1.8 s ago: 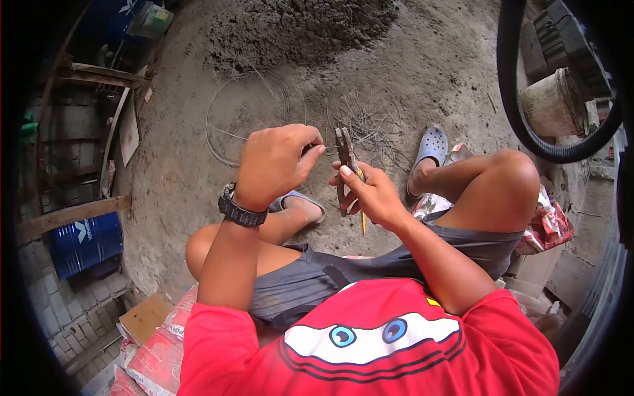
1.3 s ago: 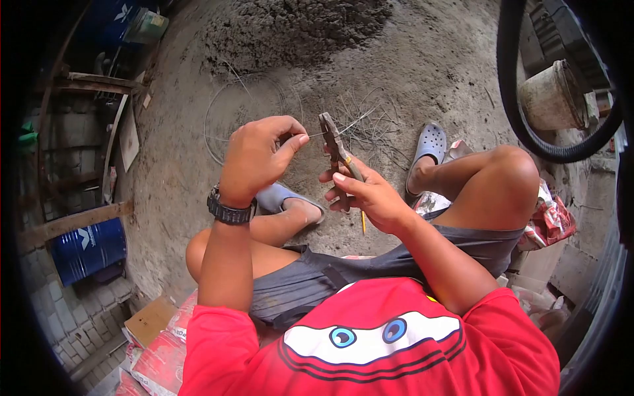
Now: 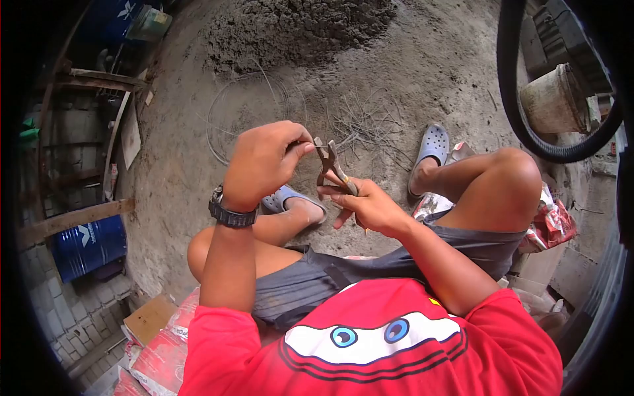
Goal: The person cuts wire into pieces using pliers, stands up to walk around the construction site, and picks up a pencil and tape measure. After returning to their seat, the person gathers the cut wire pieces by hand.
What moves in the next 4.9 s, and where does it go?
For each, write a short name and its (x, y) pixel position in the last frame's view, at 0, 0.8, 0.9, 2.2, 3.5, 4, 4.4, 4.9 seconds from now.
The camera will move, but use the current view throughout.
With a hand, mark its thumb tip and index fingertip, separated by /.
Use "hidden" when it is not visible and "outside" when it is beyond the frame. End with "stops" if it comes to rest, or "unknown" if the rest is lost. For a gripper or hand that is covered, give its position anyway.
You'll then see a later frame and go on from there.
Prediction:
metal pliers: (331, 166) (345, 151) (350, 155) (342, 161) (341, 159) (356, 178) (347, 166) (381, 141)
coil of thin wire: (253, 117) (248, 121) (248, 119) (258, 116) (282, 108) (266, 114) (259, 113) (251, 116)
left hand: (307, 145)/(304, 139) (247, 135)/(237, 134) (248, 139)/(238, 138) (311, 133)/(308, 129) (311, 131)/(317, 127) (330, 141)/(326, 139) (299, 131)/(295, 130) (271, 112)/(265, 114)
right hand: (332, 190)/(324, 174) (345, 172)/(344, 164) (354, 172)/(356, 165) (342, 173)/(331, 163) (339, 175)/(330, 166) (364, 188)/(336, 198) (351, 171)/(327, 178) (391, 139)/(368, 143)

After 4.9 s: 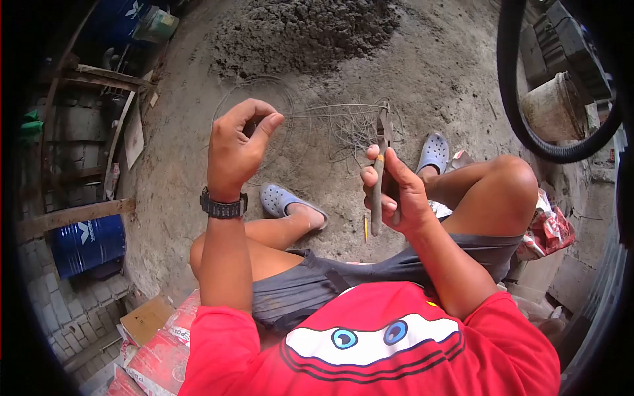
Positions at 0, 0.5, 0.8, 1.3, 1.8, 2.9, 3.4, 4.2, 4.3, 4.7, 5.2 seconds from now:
metal pliers: (383, 148) (386, 153) (387, 148) (379, 167) (344, 174) (348, 158) (354, 159) (346, 160) (346, 160) (357, 166) (369, 152)
left hand: (279, 118)/(273, 119) (293, 114)/(282, 116) (287, 108)/(276, 110) (255, 108)/(251, 110) (252, 121)/(250, 121) (330, 138)/(330, 132) (335, 142)/(330, 136) (303, 131)/(294, 130) (299, 130)/(290, 129) (273, 111)/(269, 111) (250, 108)/(246, 108)
right hand: (393, 147)/(370, 149) (398, 147)/(374, 153) (398, 143)/(373, 149) (388, 158)/(363, 184) (343, 190)/(332, 176) (346, 179)/(337, 160) (343, 180)/(350, 190) (344, 177)/(334, 170) (345, 173)/(336, 164) (367, 162)/(344, 179) (365, 154)/(347, 162)

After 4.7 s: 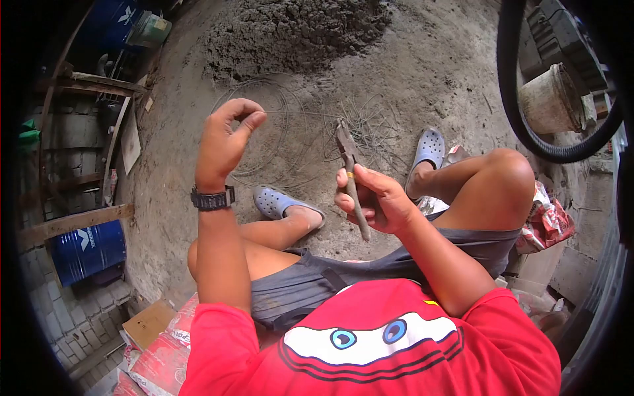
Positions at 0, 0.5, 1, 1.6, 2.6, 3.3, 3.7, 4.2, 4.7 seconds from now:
metal pliers: (349, 163) (361, 149) (347, 160) (341, 161) (349, 167) (361, 150) (372, 147) (359, 146) (354, 153)
coil of thin wire: (258, 123) (256, 126) (259, 118) (265, 120) (270, 117) (251, 123) (255, 122) stops
left hand: (263, 112)/(259, 112) (241, 110)/(237, 110) (274, 113)/(271, 112) (313, 131)/(309, 129) (320, 124)/(318, 124) (282, 122)/(280, 118) (268, 111)/(266, 113) (282, 114)/(279, 114) (319, 132)/(315, 130)
right hand: (358, 159)/(335, 177) (357, 152)/(340, 160) (342, 170)/(337, 170) (338, 172)/(336, 169) (352, 166)/(334, 181) (371, 147)/(343, 161) (373, 140)/(347, 140) (356, 151)/(348, 153) (348, 159)/(344, 160)

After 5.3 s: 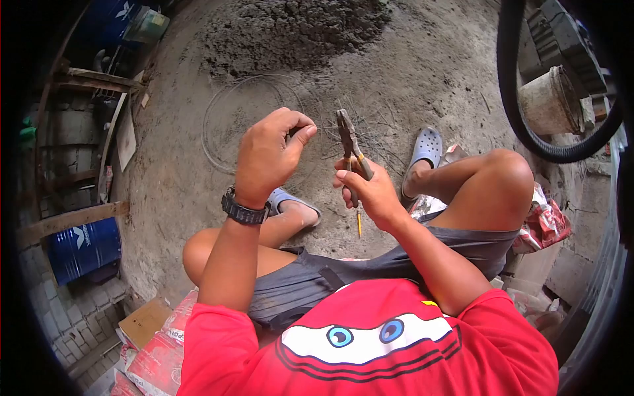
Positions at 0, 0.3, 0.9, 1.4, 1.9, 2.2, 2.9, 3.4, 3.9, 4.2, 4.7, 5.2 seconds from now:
metal pliers: (351, 148) (349, 149) (335, 157) (348, 160) (354, 156) (348, 151) (340, 150) (341, 149) (339, 151) (339, 152) (342, 161) (349, 189)
coil of thin wire: (252, 123) (248, 124) (251, 122) (254, 123) (254, 125) (254, 122) (266, 117) (266, 117) (267, 117) (268, 117) (270, 117) (256, 123)
left hand: (311, 127)/(308, 124) (305, 129)/(303, 127) (292, 124)/(290, 123) (248, 110)/(245, 114) (227, 110)/(225, 114) (260, 115)/(259, 116) (306, 126)/(306, 127) (304, 125)/(311, 121) (310, 127)/(314, 124) (312, 129)/(316, 125) (316, 129)/(316, 127) (324, 147)/(321, 143)
right hand: (340, 169)/(335, 162) (338, 169)/(338, 173) (333, 176)/(322, 168) (361, 157)/(337, 175) (348, 164)/(346, 168) (344, 166)/(340, 163) (340, 168)/(337, 160) (340, 166)/(341, 162) (340, 168)/(339, 158) (340, 170)/(340, 161) (341, 167)/(332, 174) (366, 196)/(340, 214)

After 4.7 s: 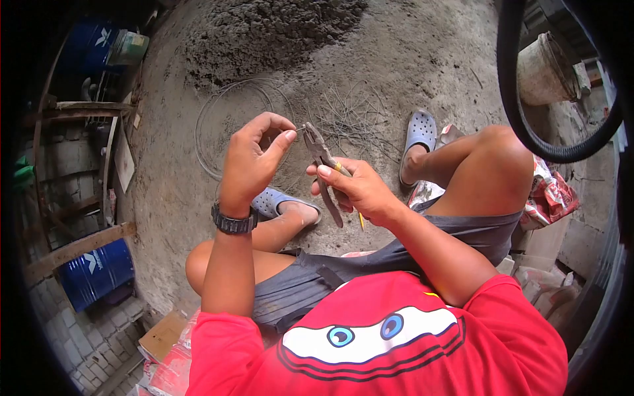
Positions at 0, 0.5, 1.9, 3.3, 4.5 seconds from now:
metal pliers: (323, 160) (332, 188) (330, 148) (325, 164) (328, 153)
left hand: (291, 131)/(290, 130) (290, 153)/(288, 149) (292, 139)/(289, 138) (287, 148)/(285, 147) (285, 164)/(280, 161)
right hand: (322, 166)/(315, 174) (345, 196)/(322, 216) (325, 156)/(322, 159) (315, 179)/(312, 174) (325, 168)/(339, 166)

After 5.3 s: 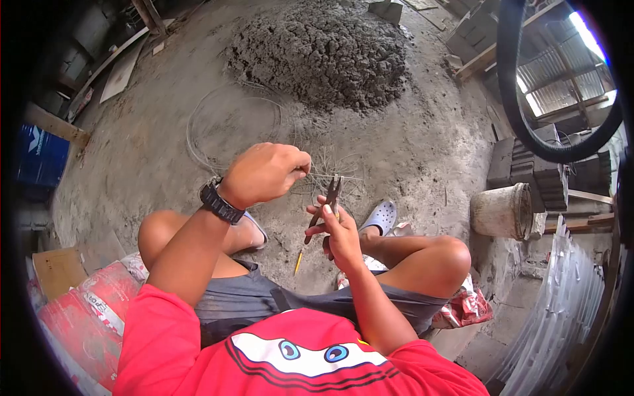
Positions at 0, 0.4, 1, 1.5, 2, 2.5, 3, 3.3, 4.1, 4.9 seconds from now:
metal pliers: (328, 204) (346, 220) (337, 210) (321, 220) (315, 212) (316, 204) (318, 196) (318, 196) hidden hidden
coil of thin wire: (234, 129) (211, 140) (179, 144) (178, 147) (235, 134) (235, 134) (235, 134) (235, 134) hidden hidden
yellow pencil: (298, 261) (298, 261) (298, 261) (298, 261) (298, 261) (298, 261) (298, 261) (300, 260) hidden (515, 316)
left hand: (302, 172)/(301, 168) (312, 176)/(305, 170) (247, 115)/(242, 103) (257, 119)/(248, 118) (271, 124)/(265, 119) (300, 122)/(296, 119) (295, 127)/(295, 120) (313, 136)/(308, 130) (385, 260)/(374, 256) outside/(231, 1)
right hand: (327, 205)/(321, 196) (346, 205)/(327, 218) (330, 202)/(320, 204) (319, 213)/(311, 215) (316, 227)/(312, 216) (333, 209)/(351, 190) (383, 152)/(381, 157) (305, 252)/(312, 258) (471, 214)/(460, 226) (549, 309)/(540, 319)

